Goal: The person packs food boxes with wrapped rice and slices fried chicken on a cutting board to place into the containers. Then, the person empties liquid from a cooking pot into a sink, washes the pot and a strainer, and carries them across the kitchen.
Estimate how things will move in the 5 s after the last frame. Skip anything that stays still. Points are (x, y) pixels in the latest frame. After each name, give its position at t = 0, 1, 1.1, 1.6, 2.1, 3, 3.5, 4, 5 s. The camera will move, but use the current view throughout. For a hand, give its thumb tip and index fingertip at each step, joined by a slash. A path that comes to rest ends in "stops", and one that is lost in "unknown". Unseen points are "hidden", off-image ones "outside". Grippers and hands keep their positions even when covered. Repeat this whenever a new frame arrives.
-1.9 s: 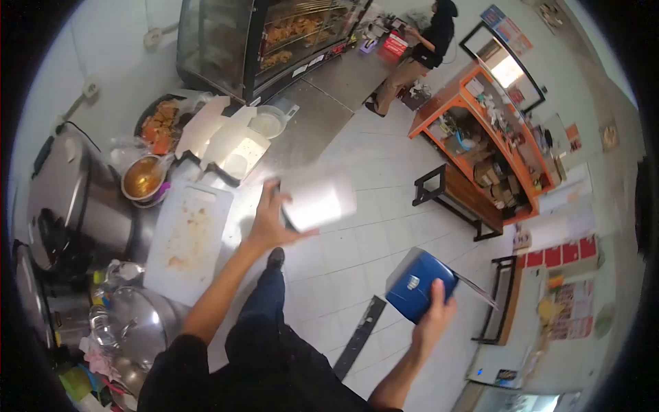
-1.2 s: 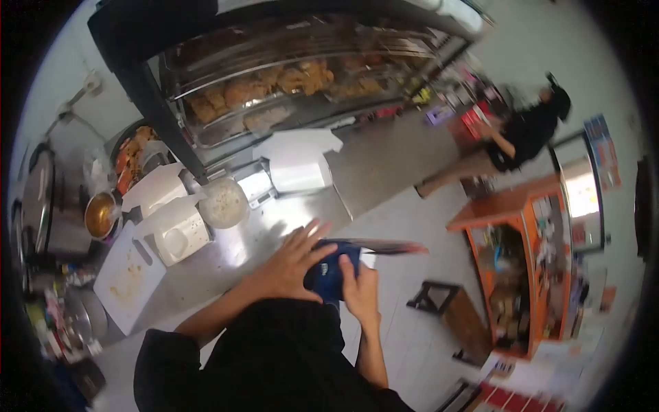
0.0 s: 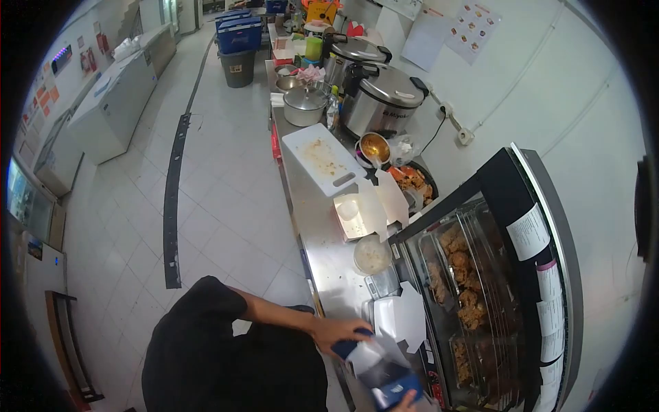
blue and white food box: (362, 353) (385, 340) (385, 340) (385, 340) (382, 344) (376, 326) stops
blue and white food box: hidden (348, 379) (345, 381) (371, 383) (419, 359) stops
blue and white food box: (393, 383) (371, 396) (367, 399) outside outside (388, 375) stops
left hand: (336, 363)/(371, 347) (358, 392)/(392, 392) (355, 394)/(388, 396) (377, 390)/(406, 382) (378, 329)/(388, 318) (360, 311)/(360, 301) (319, 310)/(319, 306) (227, 255)/(220, 258) (315, 81)/(318, 71)
right hand: (409, 389)/(404, 386) (382, 389)/(377, 380) (381, 393)/(374, 384) outside (368, 403)/(357, 407) (392, 356)/(391, 356) (357, 382)/(358, 381) (284, 280)/(290, 275) (300, 138)/(303, 136)

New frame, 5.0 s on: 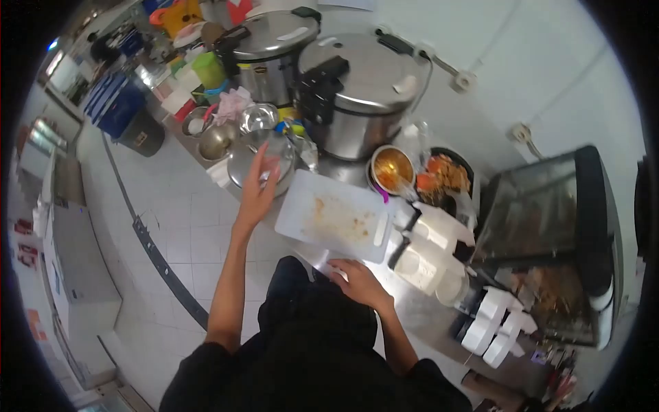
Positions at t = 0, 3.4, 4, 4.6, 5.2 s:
white wrapped rice ball: hidden hidden (475, 349) (487, 358) (470, 331)

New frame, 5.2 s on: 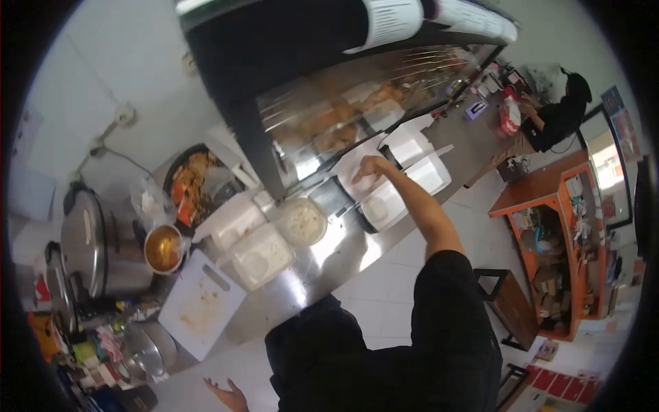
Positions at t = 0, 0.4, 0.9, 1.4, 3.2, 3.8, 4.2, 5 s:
rice cooker lid: (59, 294) (59, 294) (59, 294) hidden (59, 303) (44, 276) (36, 257) (35, 255)
white wrapped rice ball: (362, 180) (350, 175) (354, 183) stops
left hand: (225, 378)/(205, 376) (227, 367)/(203, 361) (257, 293)/(254, 299) (319, 219)/(311, 228) (61, 341)/(50, 327) unknown
right hand: (352, 182)/(361, 166) (346, 177)/(346, 169) (344, 287)/(341, 284) (332, 261)/(331, 251) (95, 375)/(90, 367) unknown

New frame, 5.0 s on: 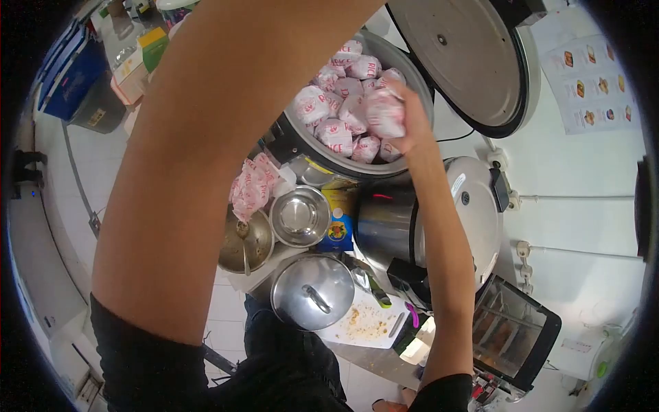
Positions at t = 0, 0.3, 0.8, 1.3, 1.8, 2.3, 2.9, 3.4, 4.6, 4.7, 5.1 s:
rice cooker lid: (460, 57) (460, 49) (419, 43) (385, 98) stops
rice ball in red-printed wrapper: (384, 113) (403, 159) (435, 263) (362, 394) outside (425, 410) (437, 378) stops
rice ball in red-printed wrapper: (392, 79) (386, 87) (418, 203) (383, 375) (376, 411) (413, 394) (442, 392) (470, 387) (453, 369) stops
left hand: outside outside outside (369, 352)/(380, 337) (385, 407)/(382, 402) (418, 391)/(415, 389) (446, 388)/(444, 385) (472, 392)/(469, 389) (465, 317)/(464, 315) (473, 332)/(473, 331) (468, 382)/(472, 381)
right hand: (371, 87)/(368, 90) (377, 97)/(395, 68) (445, 235)/(418, 235) (379, 379)/(386, 359) outside outside/(431, 408) (439, 376)/(442, 375) (467, 388)/(472, 381) (454, 391)/(454, 387) (462, 385)/(463, 381) (464, 374)/(471, 369)

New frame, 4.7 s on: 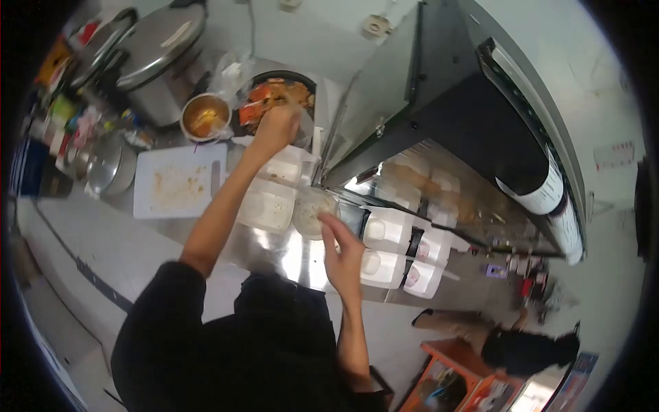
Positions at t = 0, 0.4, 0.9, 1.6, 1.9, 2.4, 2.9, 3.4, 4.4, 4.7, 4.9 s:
fried chicken fillet: hidden hidden hidden hidden hidden hidden hidden hidden hidden (446, 213) (310, 230)
sliding glass door: (407, 180) (407, 180) (407, 180) (407, 180) (418, 181) (482, 239) (492, 245) stops
left hand: (295, 119)/(295, 116) (289, 194)/(296, 185) (311, 247)/(323, 242) (314, 272)/(320, 271) (291, 262)/(295, 260) (223, 279)/(224, 276) (232, 290)/(233, 287) (225, 301)/(226, 298) (231, 296)/(232, 293) (224, 295)/(225, 292) (209, 283)/(209, 280)
right hand: (329, 226)/(326, 214) (297, 189)/(300, 168) (292, 217)/(300, 191) (370, 193)/(392, 191) (380, 178)/(404, 183) (447, 205)/(459, 210) (480, 136)/(489, 134) (487, 126)/(492, 126) (493, 163)/(501, 162) (466, 219)/(463, 201) (339, 228)/(343, 210)

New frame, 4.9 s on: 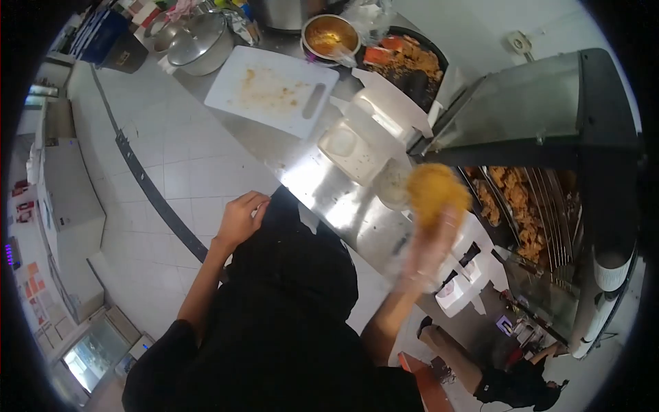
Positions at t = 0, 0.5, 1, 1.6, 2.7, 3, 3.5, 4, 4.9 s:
fried chicken fillet: (437, 193) (263, 83) stops
kitchen knife: hidden hidden hidden (460, 64) (264, 114) (263, 112) (270, 110) (280, 117) (286, 125)
left hand: (262, 198)/(263, 195) (209, 123)/(210, 121) (209, 90)/(209, 80) (228, 93)/(217, 70) (288, 66)/(281, 71) (292, 60)/(283, 68) (301, 58)/(288, 66) (309, 69)/(299, 77) (322, 82)/(310, 88)
right hand: (448, 206)/(452, 191) (281, 91)/(289, 92) (407, 55)/(419, 53) (454, 66)/(447, 77) (243, 122)/(255, 124) (247, 117)/(256, 121) (252, 120)/(260, 121) (258, 125)/(267, 126) (266, 134)/(275, 132)

